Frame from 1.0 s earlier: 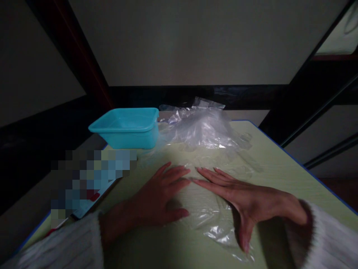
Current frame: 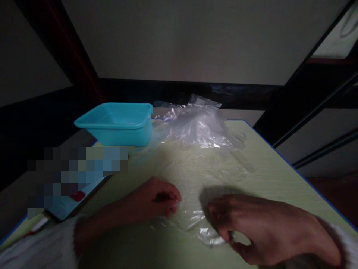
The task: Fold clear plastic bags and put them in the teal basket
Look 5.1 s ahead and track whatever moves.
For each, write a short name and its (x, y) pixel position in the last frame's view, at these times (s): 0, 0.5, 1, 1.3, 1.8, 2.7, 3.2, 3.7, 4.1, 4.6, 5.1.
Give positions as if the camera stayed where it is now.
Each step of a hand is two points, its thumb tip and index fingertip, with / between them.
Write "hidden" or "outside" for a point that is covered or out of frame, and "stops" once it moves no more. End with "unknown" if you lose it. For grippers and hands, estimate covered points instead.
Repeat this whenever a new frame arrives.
clear plastic glove-shaped bag: (197, 200) (198, 190) (199, 184) (198, 184) (196, 181) (194, 182) (194, 184) (194, 184) (196, 183) (199, 183) (200, 184)
left hand: (179, 206)/(176, 212) (183, 208)/(181, 207) (179, 208)/(186, 191) (176, 203)/(183, 190) (173, 197)/(180, 183) (164, 201)/(167, 169) (189, 247)/(190, 185) (192, 260)/(191, 194) (191, 259)/(193, 193) (191, 258)/(194, 194) (190, 239)/(193, 184)
right hand: (238, 246)/(234, 255) (223, 196)/(219, 199) (217, 185)/(206, 178) (217, 185)/(206, 177) (209, 177)/(202, 170) (191, 205)/(186, 173) (186, 215)/(185, 174) (190, 219)/(190, 172) (203, 212)/(199, 169) (216, 203)/(210, 163) (210, 167)/(213, 152)

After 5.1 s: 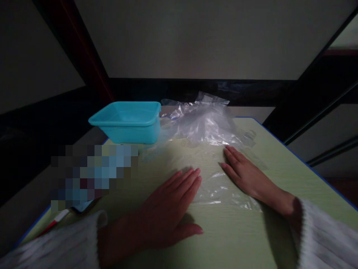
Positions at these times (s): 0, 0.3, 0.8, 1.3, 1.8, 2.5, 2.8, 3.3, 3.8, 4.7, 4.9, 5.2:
clear plastic glove-shaped bag: (210, 181) (210, 179) (210, 182) (212, 194) (213, 197) (212, 197) (212, 197) (211, 197) (211, 199) (212, 202) (212, 207) (211, 209)
left hand: (204, 234)/(204, 180) (201, 223)/(200, 178) (203, 225)/(201, 185) (199, 213)/(197, 196) (198, 206)/(196, 197) (197, 204)/(194, 201) (197, 204)/(193, 201) (197, 204)/(194, 202) (197, 204)/(193, 203) (200, 213)/(196, 207) (204, 226)/(201, 214) (200, 220)/(200, 208)
right hand: (220, 164)/(222, 149) (217, 168)/(220, 150) (214, 176)/(206, 159) (217, 168)/(209, 157) (215, 159)/(209, 152) (224, 176)/(220, 185) (216, 187)/(200, 166) (212, 202)/(197, 166) (212, 208)/(197, 170) (219, 187)/(206, 176) (219, 189)/(205, 176) (227, 176)/(214, 172)

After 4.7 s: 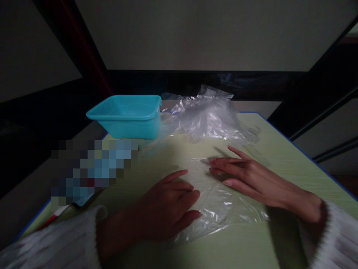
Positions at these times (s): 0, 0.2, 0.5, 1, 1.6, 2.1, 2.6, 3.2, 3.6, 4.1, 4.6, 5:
clear plastic glove-shaped bag: (214, 199) (214, 204) (213, 207) (212, 207) (210, 207) (211, 206) (219, 205) (213, 205) (208, 205) stops
left hand: (202, 211)/(198, 204) (206, 224)/(202, 211) (202, 217)/(202, 205) (201, 204)/(195, 203) (200, 205)/(195, 205) (203, 222)/(199, 213) (208, 257)/(215, 225) (194, 198)/(193, 200) (191, 198)/(188, 199) (190, 195)/(194, 193) (193, 206)/(194, 168) (193, 210)/(193, 168)
right hand: (222, 184)/(208, 173) (222, 185)/(207, 172) (230, 173)/(216, 168) (228, 171)/(214, 162) (227, 173)/(218, 169) (219, 176)/(208, 153) (217, 178)/(206, 155) (217, 175)/(207, 155) (219, 171)/(208, 154) (219, 171)/(208, 156) (216, 200)/(198, 168) (216, 202)/(199, 170)

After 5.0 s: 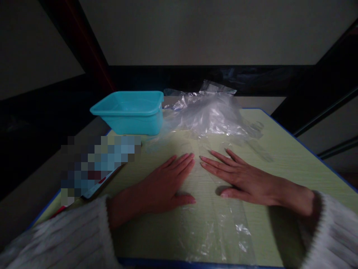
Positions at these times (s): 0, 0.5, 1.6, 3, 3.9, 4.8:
clear plastic glove-shaped bag: (210, 199) (210, 198) (209, 199) (208, 194) (207, 195) (212, 190)
left hand: (196, 203)/(196, 163) (195, 194)/(195, 159) (186, 172)/(185, 152) (183, 162)/(188, 163) (186, 166)/(189, 168) (193, 166)/(198, 178)
right hand: (218, 196)/(201, 165) (217, 185)/(203, 155) (209, 180)/(200, 150) outside/(249, 258) outside (250, 219)/(259, 226)

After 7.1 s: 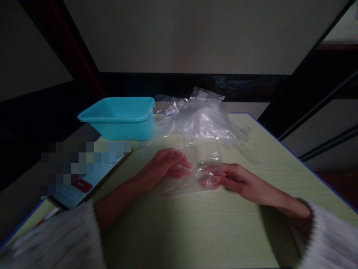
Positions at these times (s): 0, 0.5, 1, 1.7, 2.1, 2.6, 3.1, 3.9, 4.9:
clear plastic glove-shaped bag: (194, 169) (195, 168) (195, 167) (196, 169) (197, 168) (197, 168) (200, 169) (201, 169) (203, 170)
left hand: (188, 154)/(185, 162) (179, 160)/(174, 149) (180, 170)/(175, 146) (180, 164)/(174, 142) (177, 161)/(171, 141) (174, 160)/(176, 144) (191, 190)/(199, 169) (197, 203)/(203, 173) (200, 225)/(204, 182)
right hand: (212, 180)/(203, 180) (210, 177)/(208, 166) (215, 171)/(216, 151) (216, 176)/(207, 161) (217, 170)/(212, 161) (219, 167)/(215, 160) (217, 171)/(218, 158) (222, 170)/(218, 165) (218, 196)/(205, 162)

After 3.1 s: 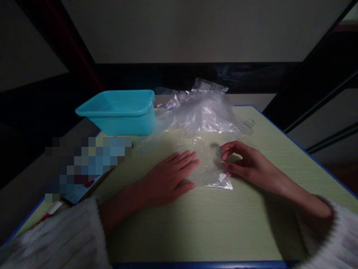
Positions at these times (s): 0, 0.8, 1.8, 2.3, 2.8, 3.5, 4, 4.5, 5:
clear plastic glove-shaped bag: (202, 163) (203, 163) (205, 164) (200, 164) (199, 164) (199, 162) (202, 158) (208, 158) (217, 163)
left hand: (194, 184)/(201, 164) (200, 197)/(205, 168) (202, 218)/(206, 176) (179, 176)/(190, 162) (177, 177)/(185, 175) (181, 181)/(186, 172) (181, 171)/(187, 170) (176, 157)/(184, 157) (171, 154)/(180, 159)
right hand: (220, 165)/(221, 152) (225, 164)/(221, 159) (221, 190)/(208, 156) (221, 196)/(207, 175) (222, 191)/(210, 187) (223, 181)/(212, 182) (225, 167)/(217, 169) (235, 159)/(232, 163) (257, 155)/(252, 162)

